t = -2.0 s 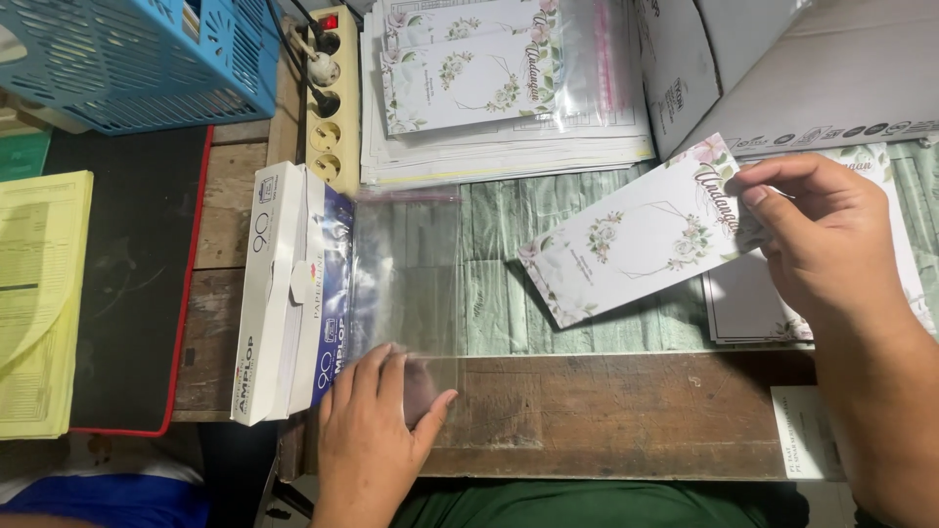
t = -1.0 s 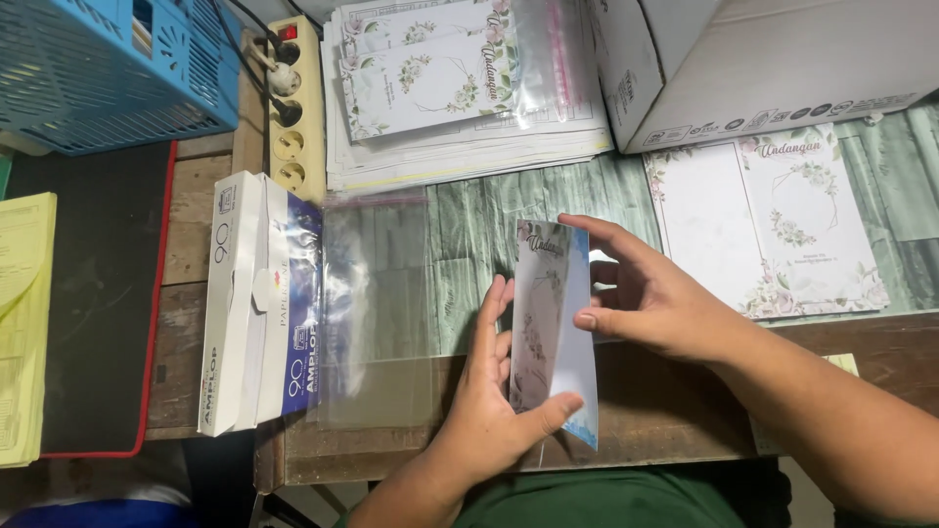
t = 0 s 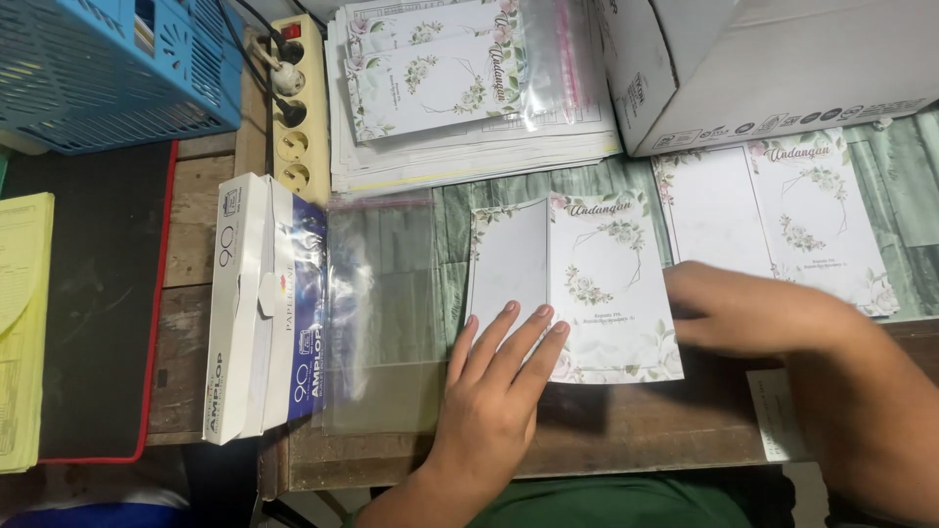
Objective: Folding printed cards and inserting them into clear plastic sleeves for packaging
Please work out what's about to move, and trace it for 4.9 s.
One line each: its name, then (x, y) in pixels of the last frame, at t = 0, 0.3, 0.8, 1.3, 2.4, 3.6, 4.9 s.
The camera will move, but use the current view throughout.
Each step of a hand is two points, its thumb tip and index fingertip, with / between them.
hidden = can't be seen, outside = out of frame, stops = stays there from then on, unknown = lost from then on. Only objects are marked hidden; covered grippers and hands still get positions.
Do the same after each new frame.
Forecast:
floral invitation card: (569, 290) (550, 286) (557, 294) stops
left hand: (527, 362)/(562, 331) (539, 376)/(564, 333) (550, 384)/(571, 343) (551, 384)/(572, 342) (551, 384)/(571, 339) (560, 384)/(569, 373) (560, 385)/(571, 371)
right hand: (635, 334)/(599, 324) (652, 261)/(641, 249) (575, 271)/(553, 218) (572, 274)/(550, 217) (597, 350)/(560, 306) (609, 357)/(565, 309) (580, 263)/(560, 213)

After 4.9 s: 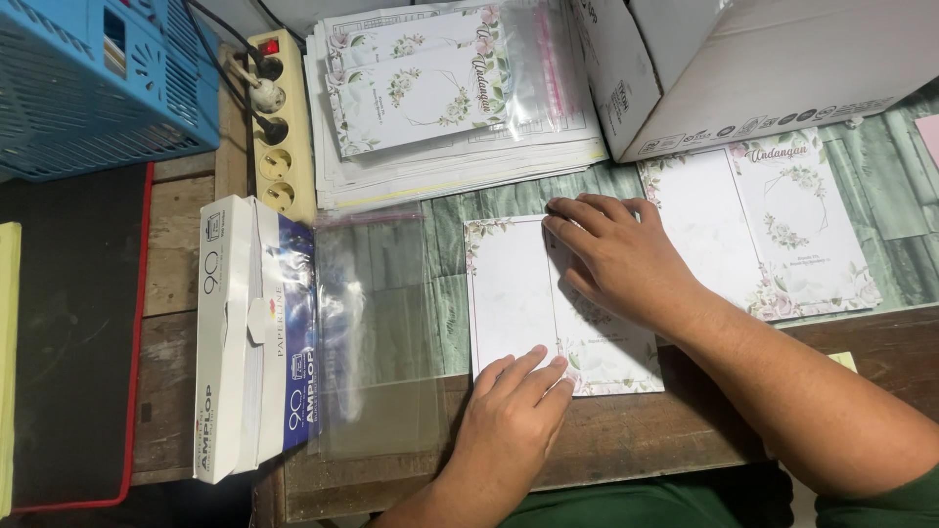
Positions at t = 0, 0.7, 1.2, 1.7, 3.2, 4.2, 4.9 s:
floral invitation card: (558, 305) (540, 292) (537, 285) (530, 283) (766, 232) (754, 230) (754, 230)
left hand: (560, 396)/(570, 381) (553, 382)/(559, 365) (552, 371)/(558, 364) (543, 376)/(555, 367) (587, 409)/(582, 391) (591, 417)/(586, 398) (587, 421)/(584, 418)
right hand: (571, 271)/(549, 222) (616, 316)/(593, 282) (581, 377)/(573, 363) (574, 366)/(567, 359) (828, 310)/(821, 275) (792, 339)/(760, 289) (791, 326)/(761, 296)

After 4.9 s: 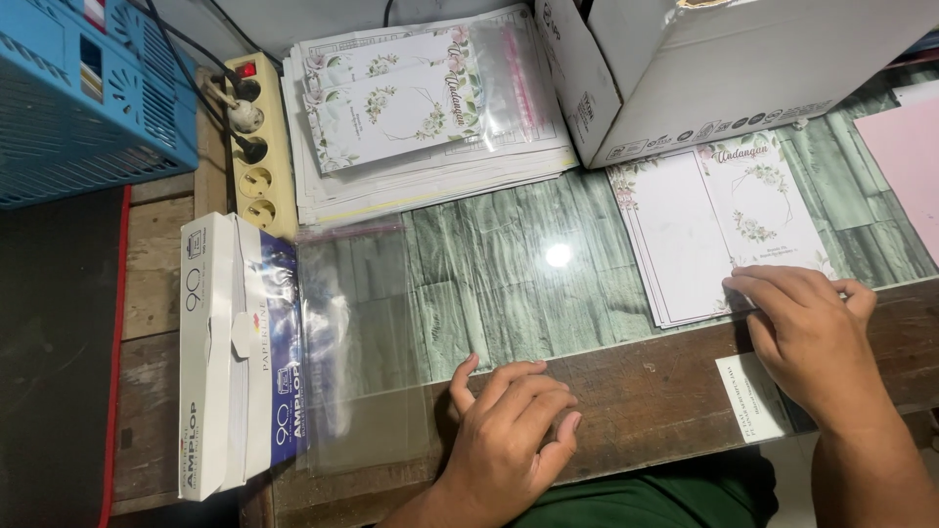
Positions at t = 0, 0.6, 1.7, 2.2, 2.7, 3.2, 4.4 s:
floral invitation card: (396, 116) (396, 116) (367, 192) (515, 345) (463, 278) (456, 287) (514, 287)
clear plastic sleeve: (427, 110) (427, 110) (397, 186) (542, 352) (493, 284) (486, 287) (503, 308)
left hand: (571, 416)/(568, 414) (562, 449)/(531, 455) (543, 471)/(514, 478) (458, 371)/(465, 361) (415, 309)/(414, 297) (414, 324)/(408, 311) (421, 318)/(414, 323)
right hand: (759, 315)/(729, 289) (652, 263)/(629, 248) (477, 173)/(468, 171) (637, 311)/(621, 269) (649, 255)/(644, 241) (639, 251)/(640, 240) (678, 251)/(632, 245)

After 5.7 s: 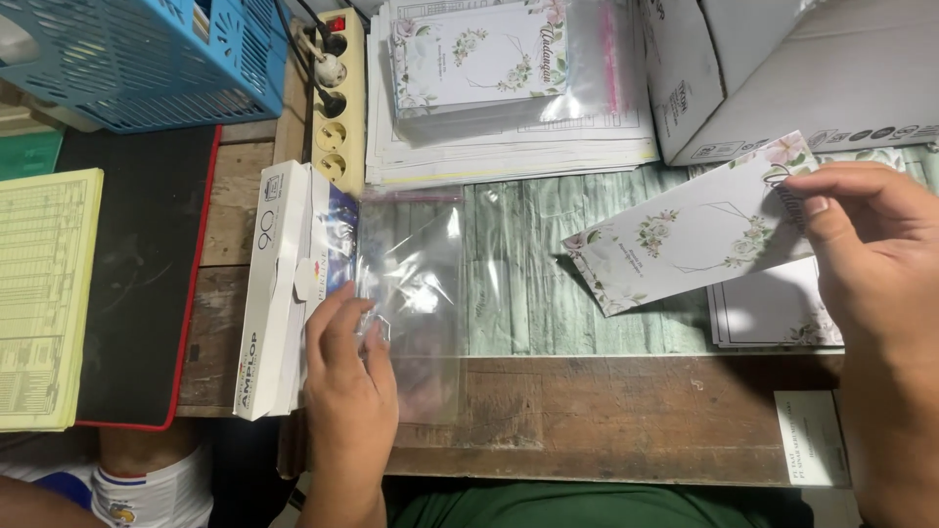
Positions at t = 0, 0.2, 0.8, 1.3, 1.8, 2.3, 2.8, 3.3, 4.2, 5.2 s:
floral invitation card: (693, 227) (684, 237) (683, 240) (684, 240) (684, 240) (679, 241) (680, 242) (686, 242) (625, 321) (616, 313)
clear plastic sleeve: (425, 286) (433, 305) (460, 346) (417, 292) (413, 316) (413, 310) stops
left hand: (371, 328)/(369, 306) (390, 333)/(358, 290) (386, 388)/(412, 360) (389, 373)/(343, 319) (404, 383)/(406, 358) (406, 403)/(365, 351) (411, 406)/(363, 349) (498, 383)/(474, 329) (616, 434)/(569, 259) (616, 411)/(566, 255)
right hand: (809, 191)/(797, 187) (795, 199)/(786, 193) (797, 204)/(784, 200) (797, 205)/(782, 199) (801, 206)/(779, 199) (791, 205)/(775, 198) (792, 209)/(774, 200) (788, 222)/(804, 181) (679, 357)/(663, 201) (639, 339)/(641, 229)

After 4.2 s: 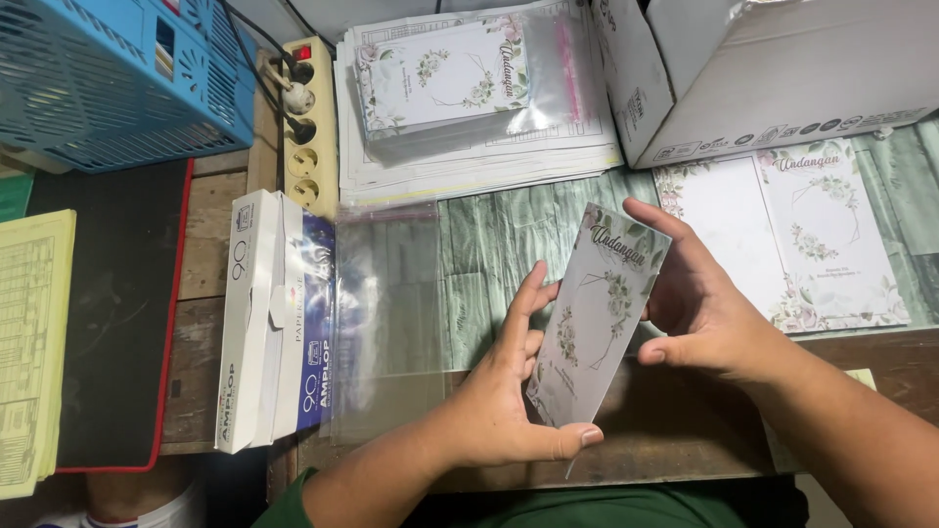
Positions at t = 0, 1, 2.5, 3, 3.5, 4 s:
floral invitation card: (594, 323) (589, 315) (591, 307) (560, 308) (601, 279) (544, 286)
left hand: (592, 435)/(537, 266) (592, 412)/(535, 262) (558, 384)/(521, 258) (549, 420)/(531, 268) (513, 345)/(567, 303) (548, 383)/(564, 325)
right hand: (647, 355)/(623, 204) (613, 339)/(608, 231) (633, 307)/(625, 217) (587, 344)/(569, 284) (623, 300)/(641, 268) (654, 269)/(634, 228)

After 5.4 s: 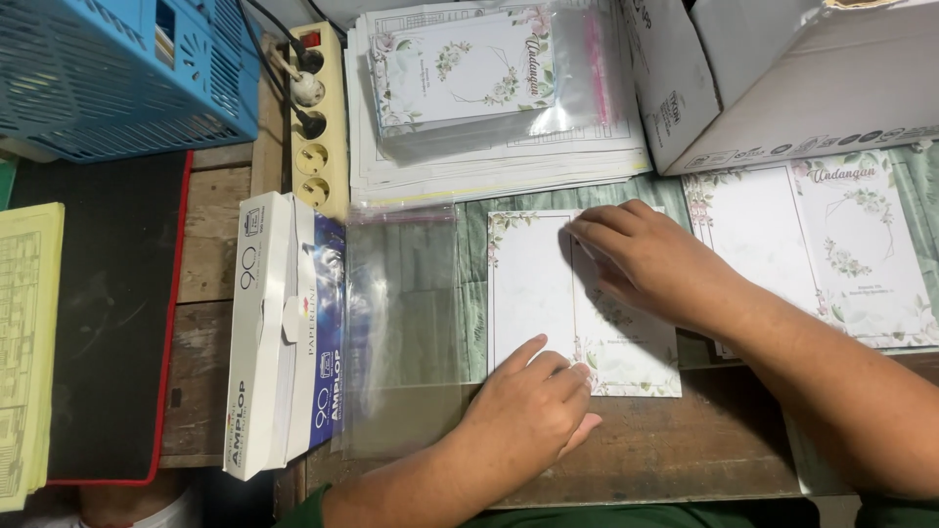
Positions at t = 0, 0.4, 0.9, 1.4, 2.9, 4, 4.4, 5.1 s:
floral invitation card: (578, 302) (579, 301) (578, 301) (590, 314) (608, 333) (577, 283) (575, 281) (656, 289)
left hand: (598, 420)/(584, 379) (595, 418)/(579, 386) (604, 423)/(596, 355) (604, 421)/(609, 378) (595, 370)/(524, 299) (534, 339)/(478, 264) (538, 332)/(520, 262) (561, 359)/(524, 279)
right hand: (600, 278)/(567, 229) (589, 279)/(570, 247) (591, 284)/(567, 252) (576, 282)/(580, 221) (625, 269)/(615, 231) (668, 310)/(659, 215) (660, 311)/(645, 231) (754, 290)/(762, 213)

